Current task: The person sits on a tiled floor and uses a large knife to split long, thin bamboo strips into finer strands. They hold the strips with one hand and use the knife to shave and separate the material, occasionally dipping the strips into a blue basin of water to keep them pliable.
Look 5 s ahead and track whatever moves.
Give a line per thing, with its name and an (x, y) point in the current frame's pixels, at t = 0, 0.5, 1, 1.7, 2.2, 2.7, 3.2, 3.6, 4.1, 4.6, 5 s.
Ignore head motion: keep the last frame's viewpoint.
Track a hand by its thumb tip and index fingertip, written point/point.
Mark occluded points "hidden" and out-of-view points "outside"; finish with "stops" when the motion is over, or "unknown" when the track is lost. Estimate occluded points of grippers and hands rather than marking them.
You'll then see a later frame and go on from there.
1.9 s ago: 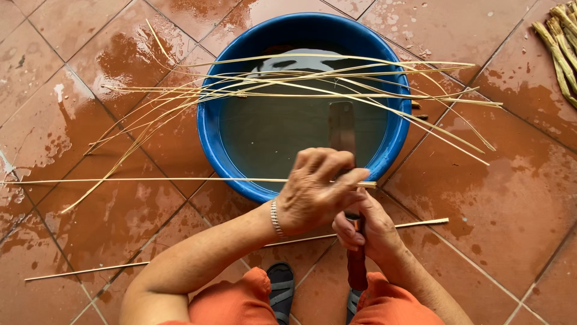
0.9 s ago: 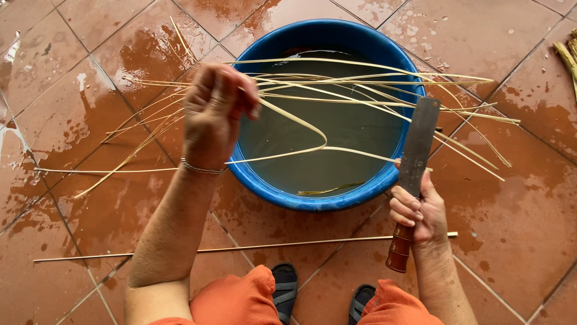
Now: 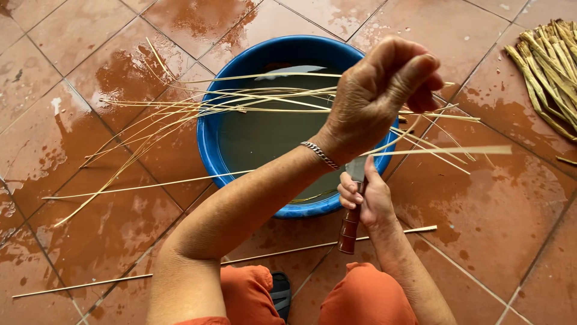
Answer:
large knife with red-brown handle: (355, 176) (352, 178) (409, 170) (380, 169) (341, 177) (358, 166) (377, 168) (331, 194) (349, 163) (335, 172) (328, 167)
long thin bamboo strip: (252, 172) (260, 172) (277, 155) (326, 163) (373, 148) (350, 148) (346, 159) (353, 152) (349, 158) (327, 180) (330, 177)
left hand: (421, 73)/(427, 69) (375, 150)/(371, 144) (208, 31)/(226, 39) (285, 31)/(301, 32) (386, 154)/(374, 115) (315, 128)/(316, 131) (241, 113)/(245, 115) (344, 112)/(347, 108) (317, 163)/(317, 162) (298, 177)/(296, 170) (293, 171)/(293, 166)
right hand: (374, 155)/(351, 164) (366, 156)/(351, 173) (425, 157)/(404, 159) (400, 153)/(364, 153) (348, 164)/(339, 172) (373, 148)/(347, 153) (394, 155)/(363, 156) (336, 171)/(313, 178) (368, 159)/(331, 157) (359, 184)/(310, 171) (353, 182)/(313, 170)

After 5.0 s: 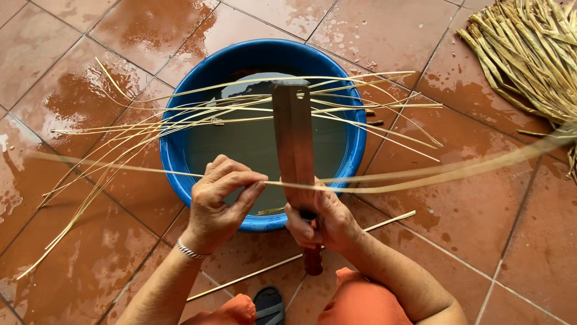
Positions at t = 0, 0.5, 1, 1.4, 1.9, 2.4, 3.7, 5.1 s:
large knife with red-brown handle: (299, 176) (178, 285) (274, 236) (360, 163) (363, 148) (364, 144) (290, 188) hidden
long thin bamboo strip: (302, 186) (235, 278) (263, 259) (301, 185) (297, 161) (302, 153) (329, 160) (412, 202)
left hand: (264, 184)/(263, 180) (229, 265)/(228, 243) (238, 240)/(232, 228) (241, 195)/(240, 191) (247, 184)/(248, 182) (236, 181)/(239, 179) (277, 182)/(276, 183) (298, 200)/(298, 194)
right hand: (325, 189)/(285, 181) (296, 291)/(258, 281) (319, 260)/(299, 286) (381, 167)/(336, 169) (377, 139)/(348, 142) (377, 133)/(355, 138) (301, 174)/(273, 182) (363, 214)/(323, 214)

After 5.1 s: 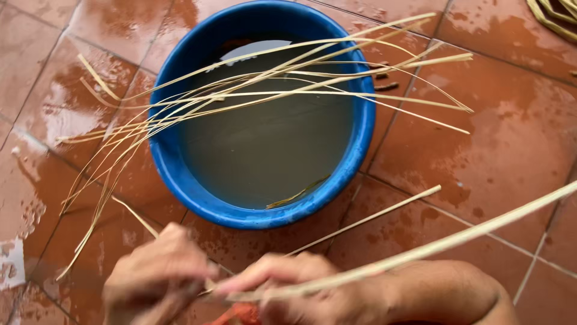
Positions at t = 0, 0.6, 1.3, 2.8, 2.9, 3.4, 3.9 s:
large knife with red-brown handle: hidden (313, 173) (321, 152) (244, 215) (240, 222) (246, 237) (226, 236)
long thin bamboo strip: (361, 273) (327, 159) (314, 140) (335, 163) (341, 157) (347, 169) (399, 102)
left hand: (206, 271)/(207, 263) (211, 215)/(213, 212) (205, 204)/(207, 202) (226, 204)/(232, 210) (227, 206)/(232, 214) (258, 202)/(245, 171) (244, 176)/(251, 176)
right hand: (278, 304)/(238, 289) (334, 160)/(296, 172) (336, 136)/(310, 143) (249, 197)/(226, 210) (243, 205)/(226, 224) (237, 212)/(241, 234) (223, 220)/(216, 225)

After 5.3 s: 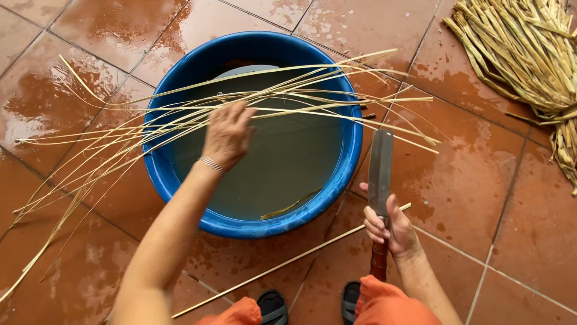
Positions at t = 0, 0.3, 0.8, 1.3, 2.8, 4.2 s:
large knife with red-brown handle: (380, 203) (390, 205) (379, 179) (322, 179) (348, 176) (352, 196)
long thin bamboo strip: hidden (223, 108) (204, 115) (178, 111) (184, 223) (165, 251)
fine curved bamboo strand: hidden hidden hidden (139, 151) (197, 187) (197, 187)
left hand: (252, 129)/(253, 110) (254, 98)/(257, 97) (246, 101)/(249, 100) (189, 105)/(192, 105) (178, 216)/(179, 201) (284, 190)/(282, 194)
right hand: (397, 195)/(362, 187) (397, 203)/(375, 194) (374, 180)/(361, 172) (312, 173)/(306, 175) (360, 159)/(327, 172) (361, 189)/(335, 183)

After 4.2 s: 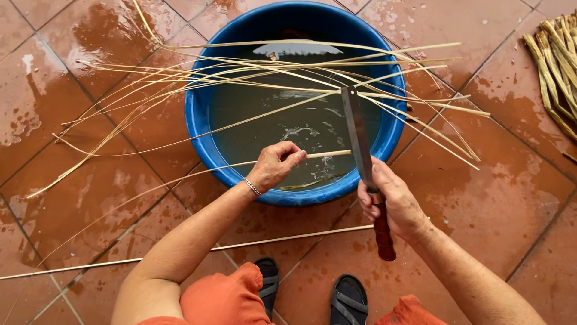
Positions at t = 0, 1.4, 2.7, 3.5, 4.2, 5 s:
large knife with red-brown handle: (367, 172) (332, 182) (328, 185) (327, 183) (334, 172) (325, 164)
long thin bamboo strip: (185, 177) (143, 210) (139, 206) (132, 204) (98, 226) (148, 214)
left hand: (304, 155)/(301, 159) (307, 176)/(310, 178) (308, 178)/(307, 181) (309, 178)/(306, 179) (313, 170)/(307, 171) (320, 173)/(314, 175)
right hand: (377, 165)/(354, 157) (351, 175)/(312, 174) (344, 178)/(309, 185) (344, 173)/(313, 184) (348, 159)/(315, 172) (328, 162)/(291, 174)

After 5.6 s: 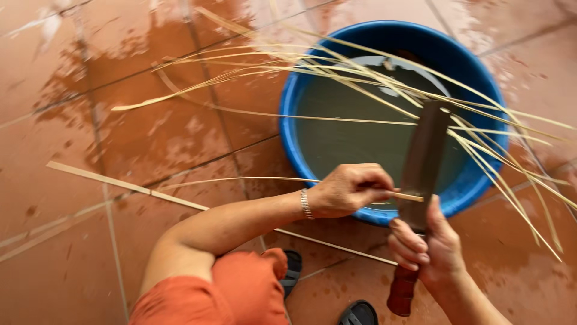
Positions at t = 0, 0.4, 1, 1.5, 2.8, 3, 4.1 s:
large knife with red-brown handle: (416, 206) (406, 204) (405, 202) (422, 200) (379, 294) (401, 285) (493, 191)
long thin bamboo strip: (207, 181) (229, 186) (222, 204) (215, 216) (308, 174) (306, 188) (363, 203)
left hand: (390, 197)/(391, 191) (406, 216)/(381, 197) (374, 189)/(364, 195) (357, 186)/(360, 196) (386, 311)/(386, 301) (388, 310)/(382, 303) (363, 204)/(356, 201)
right hand: (441, 195)/(396, 196) (431, 197)/(399, 228) (428, 193)/(396, 197) (446, 186)/(410, 190) outside/(404, 312) (481, 324)/(409, 305) (524, 187)/(475, 182)

